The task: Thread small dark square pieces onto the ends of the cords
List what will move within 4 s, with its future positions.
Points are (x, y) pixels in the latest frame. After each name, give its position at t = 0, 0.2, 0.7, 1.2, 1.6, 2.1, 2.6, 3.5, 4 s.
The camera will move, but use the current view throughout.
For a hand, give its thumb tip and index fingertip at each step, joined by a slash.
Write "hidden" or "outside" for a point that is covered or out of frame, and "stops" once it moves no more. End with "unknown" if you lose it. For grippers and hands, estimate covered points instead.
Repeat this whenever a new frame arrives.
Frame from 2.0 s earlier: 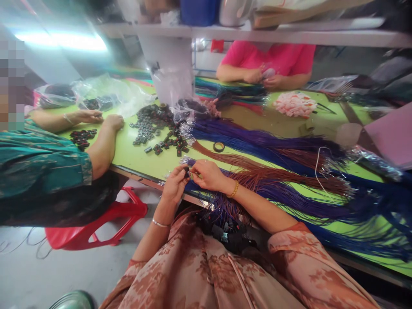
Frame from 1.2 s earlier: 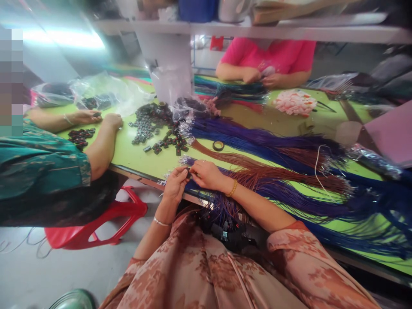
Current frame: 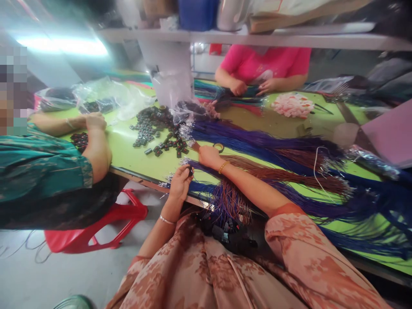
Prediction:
brown cord with metal tip: hidden hidden (194, 146) (189, 159) (195, 170) (195, 170) (195, 170) hidden hidden
left hand: (189, 169)/(188, 167) (190, 170)/(188, 167) (190, 170)/(188, 168) (189, 171)/(188, 168) (189, 170)/(188, 167) (190, 171)/(188, 167) (191, 172)/(189, 168) (221, 201)/(229, 195) (182, 160)/(185, 155)
right hand: (201, 155)/(201, 154) (201, 153)/(201, 153) (197, 149)/(197, 151) (191, 157)/(192, 160) (195, 170)/(198, 173) (194, 170)/(198, 174) (195, 172)/(196, 174) (196, 167)/(196, 170) (189, 180)/(189, 181)

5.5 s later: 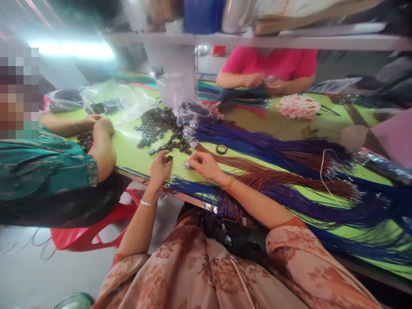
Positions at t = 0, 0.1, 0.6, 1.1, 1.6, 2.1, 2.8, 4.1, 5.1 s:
small black square connector: (169, 158) (176, 158) (188, 167) (190, 169) (189, 173) (187, 171) (191, 172) (195, 173) (194, 171)
blue cord with metal tip: (189, 162) (189, 162) (193, 169) (193, 171) (192, 173) (199, 180) hidden hidden hidden
purple cord with metal tip: hidden hidden hidden hidden hidden hidden (195, 168) (198, 173) (211, 172)
left hand: (174, 163)/(173, 155) (179, 163)/(177, 154) (188, 170)/(188, 161) (191, 174)/(189, 166) (191, 177)/(188, 170) (189, 175)/(187, 166) (190, 170)/(190, 167) (194, 170)/(191, 168) (194, 169)/(191, 167)
right hand: (190, 162)/(191, 165) (191, 163)/(192, 166) (194, 170)/(197, 173) (193, 173)/(195, 177) (192, 177)/(193, 180) (204, 165)/(205, 165) (196, 168)/(197, 169) (198, 174)/(199, 176) (209, 154)/(209, 153)

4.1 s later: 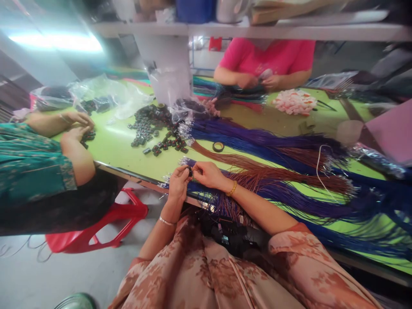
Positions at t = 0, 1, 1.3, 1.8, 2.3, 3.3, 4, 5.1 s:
purple cord with metal tip: (194, 173) (207, 171) (206, 171) hidden hidden hidden hidden hidden
brown cord with metal tip: hidden hidden hidden (185, 150) (196, 168) (196, 167) hidden hidden
left hand: (190, 169)/(187, 167) (190, 168)/(187, 166) (190, 168)/(187, 166) (189, 169)/(187, 167) (189, 168)/(188, 166) (196, 171)/(193, 169) (173, 166)/(177, 159) (155, 167)/(150, 158)
right hand: (194, 173)/(195, 175) (205, 152)/(205, 151) (205, 149)/(205, 148) (189, 151)/(189, 153) (196, 169)/(198, 172) (198, 165)/(198, 168) (187, 182)/(188, 183) (185, 171)/(184, 171)

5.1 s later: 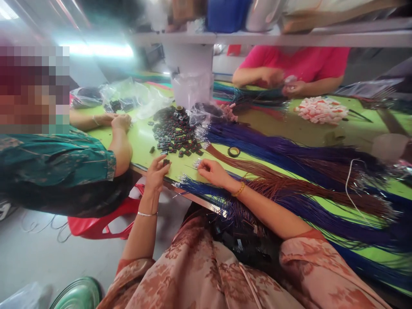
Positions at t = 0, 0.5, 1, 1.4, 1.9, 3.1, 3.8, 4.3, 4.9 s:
small black square connector: (165, 162) (184, 171) (189, 173) (189, 173) (192, 176) (200, 174) stops
blue cord with metal tip: hidden (191, 170) (194, 172) (194, 173) (196, 176) (210, 184) hidden hidden hidden
left hand: (171, 166)/(167, 157) (184, 170)/(184, 165) (188, 172)/(189, 166) (189, 172)/(189, 167) (192, 174)/(190, 171) (200, 172)/(199, 169) (199, 172)/(198, 169) (199, 172)/(198, 169) (202, 173)/(199, 170)
right hand: (200, 172)/(199, 173) (193, 169)/(195, 172) (196, 173)/(199, 179) (197, 174)/(199, 180) (196, 177)/(196, 181) (214, 161)/(214, 163) (204, 172)/(207, 174) (205, 175)/(206, 176) (205, 176)/(205, 178)

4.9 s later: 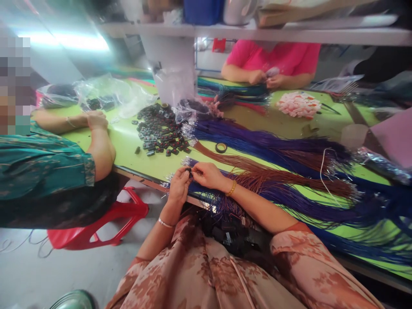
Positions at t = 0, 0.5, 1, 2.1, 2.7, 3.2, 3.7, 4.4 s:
purple cord with metal tip: (194, 173) (205, 171) (204, 171) hidden hidden hidden hidden hidden
brown cord with metal tip: hidden hidden (193, 143) (196, 170) (197, 170) hidden hidden hidden
left hand: (190, 171)/(188, 169) (191, 167)/(189, 165) (192, 168)/(190, 166) (192, 169)/(191, 166) (192, 169)/(191, 166) (214, 188)/(219, 181) (205, 184)/(207, 174) (163, 163)/(163, 160)
right hand: (193, 174)/(194, 176) (197, 154)/(197, 157) (195, 146)/(195, 146) (197, 170)/(198, 170) (197, 171)/(196, 171) (198, 157)/(199, 161) (186, 181)/(187, 183) (187, 174)/(187, 175)

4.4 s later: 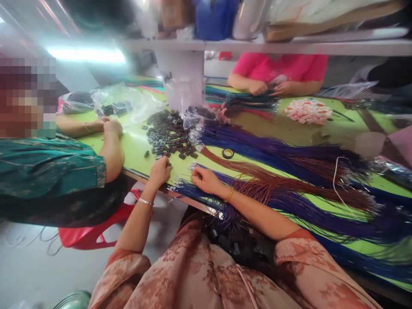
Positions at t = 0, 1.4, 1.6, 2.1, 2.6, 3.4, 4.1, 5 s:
blue cord with metal tip: hidden (192, 176) (192, 178) (202, 178) (204, 182) hidden hidden hidden
purple cord with metal tip: hidden hidden hidden hidden hidden (198, 174) (198, 176) (209, 178)
left hand: (171, 166)/(171, 164) (188, 176)/(187, 171) (189, 177)/(187, 173) (190, 177)/(189, 172) (194, 176)/(193, 172) (192, 176)/(192, 172) (194, 177)/(192, 172) (196, 176)/(193, 172)
right hand: (194, 178)/(194, 180) (193, 179)/(196, 182) (194, 180)/(194, 184) (207, 168)/(208, 168) (210, 167)/(210, 169) (199, 177)/(200, 178) (199, 179)/(200, 180) (205, 164)/(204, 167)

